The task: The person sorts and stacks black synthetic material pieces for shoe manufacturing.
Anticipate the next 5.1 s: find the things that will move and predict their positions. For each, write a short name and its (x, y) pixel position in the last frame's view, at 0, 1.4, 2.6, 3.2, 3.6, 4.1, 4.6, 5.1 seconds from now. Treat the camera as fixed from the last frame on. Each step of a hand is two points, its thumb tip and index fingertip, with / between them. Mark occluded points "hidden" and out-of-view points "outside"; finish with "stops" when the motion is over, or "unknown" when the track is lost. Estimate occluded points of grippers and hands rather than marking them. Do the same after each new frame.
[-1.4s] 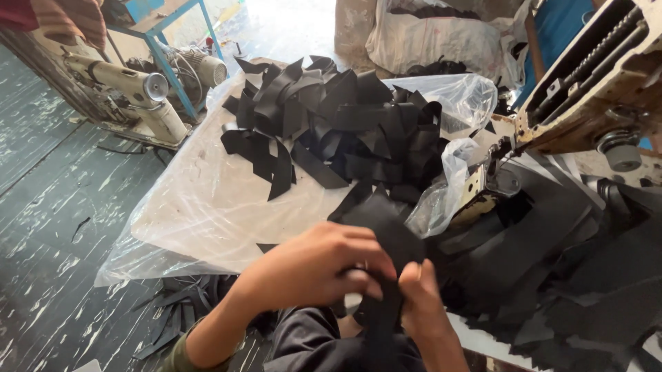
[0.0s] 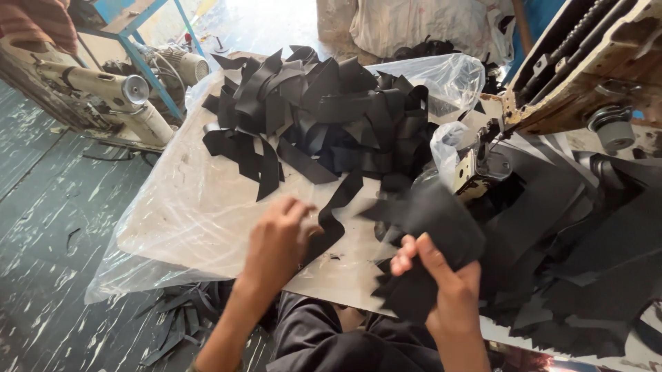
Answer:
stack of black strips: (432, 246) (423, 241) (386, 244) (432, 254) (439, 255) (426, 251) (421, 255) (415, 258)
heap of loose black strips: (321, 119) (321, 119) (321, 119) (321, 119) (332, 133) (302, 167) stops
black angled strip: (331, 219) (326, 225) (363, 221) hidden hidden hidden hidden hidden
left hand: (315, 225)/(317, 207) (364, 237)/(354, 228) (369, 274)/(361, 192) (361, 169)/(380, 104) (325, 162)/(354, 128) (240, 213)/(272, 176) (266, 201)/(251, 164) (255, 197)/(249, 187)
right hand: (418, 240)/(408, 244) (395, 250)/(395, 241) (375, 265)/(370, 242) (431, 251)/(418, 243) (434, 247)/(425, 250) (421, 240)/(414, 242) (424, 242)/(418, 253) (420, 243)/(412, 244)

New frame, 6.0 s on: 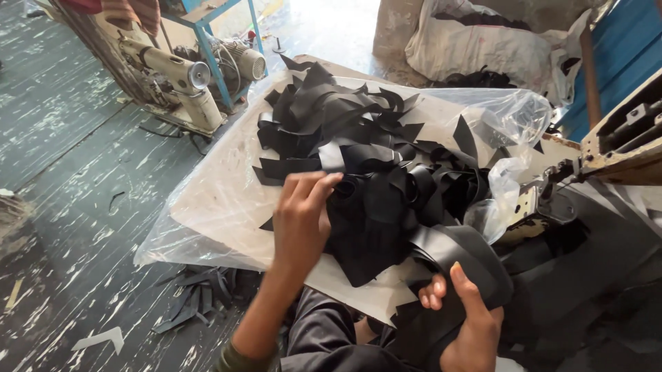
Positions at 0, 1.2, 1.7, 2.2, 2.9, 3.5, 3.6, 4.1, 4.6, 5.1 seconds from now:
stack of black strips: (455, 277) (448, 275) (445, 273) (440, 268) (430, 265) (417, 251) (414, 246) (413, 260) (433, 250) (465, 271)
black angled strip: hidden hidden hidden (352, 226) (345, 227) (358, 251) (368, 266) (359, 259) (403, 216) hidden
left hand: (326, 192)/(337, 175) (353, 215)/(345, 179) (355, 219)/(358, 179) (359, 222)/(358, 207) (357, 227)/(353, 209) (377, 263)/(364, 213) (389, 283)/(372, 230) (354, 251)/(335, 229) (431, 288)/(454, 240) (360, 231)/(335, 203)
right hand: (460, 267)/(453, 268) (448, 263)/(444, 264) (442, 262)/(438, 264) (432, 258)/(427, 256) (420, 253)/(415, 256) (398, 241)/(396, 241) (393, 243)/(395, 239) (387, 267)/(388, 264) (432, 280)/(422, 271) (482, 276)/(462, 258)

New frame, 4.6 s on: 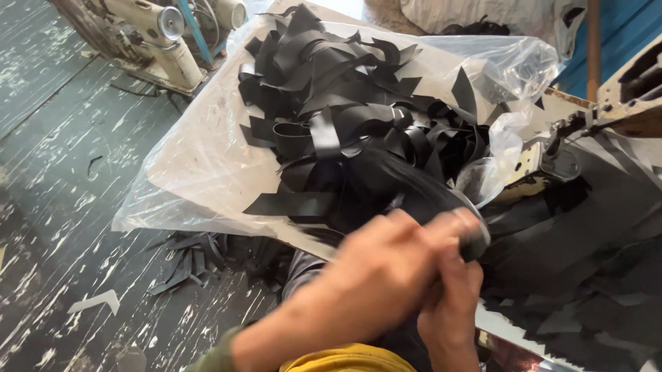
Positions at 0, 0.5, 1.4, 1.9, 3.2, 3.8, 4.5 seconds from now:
stack of black strips: (434, 222) (466, 243) (405, 248) (430, 248) (478, 249) (467, 250) (454, 242)
black angled strip: hidden hidden (344, 226) (322, 216) hidden hidden hidden
black angled strip: hidden hidden hidden hidden (380, 197) (362, 188) (422, 196)
left hand: (432, 263)/(462, 212) (356, 202)/(329, 171) (349, 228)/(336, 202) (321, 251)/(290, 226) (356, 258)/(362, 212) (341, 207)/(339, 157) (386, 252)/(370, 174)
right hand: (431, 252)/(419, 243) (485, 249)/(464, 230) (373, 265)/(378, 257) (413, 251)/(406, 251) (497, 248)/(488, 248) (463, 253)/(458, 246) (444, 248)/(440, 236)

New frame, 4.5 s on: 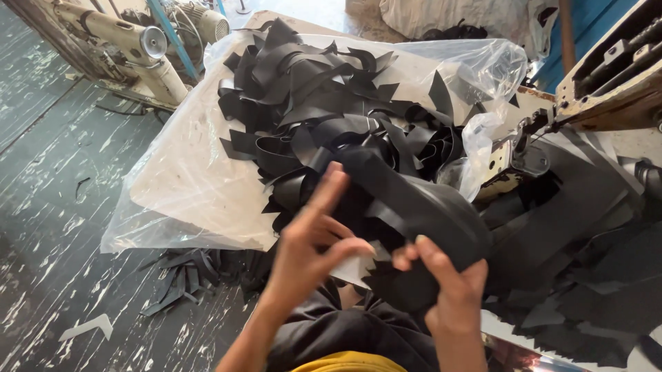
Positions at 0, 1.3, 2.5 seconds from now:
stack of black strips: (432, 238) (406, 248) (468, 245)
left hand: (366, 253)/(346, 177) (379, 262)/(401, 236) (370, 247)/(343, 168)
right hand: (423, 244)/(420, 233) (384, 281)/(384, 256) (456, 283)/(448, 250)

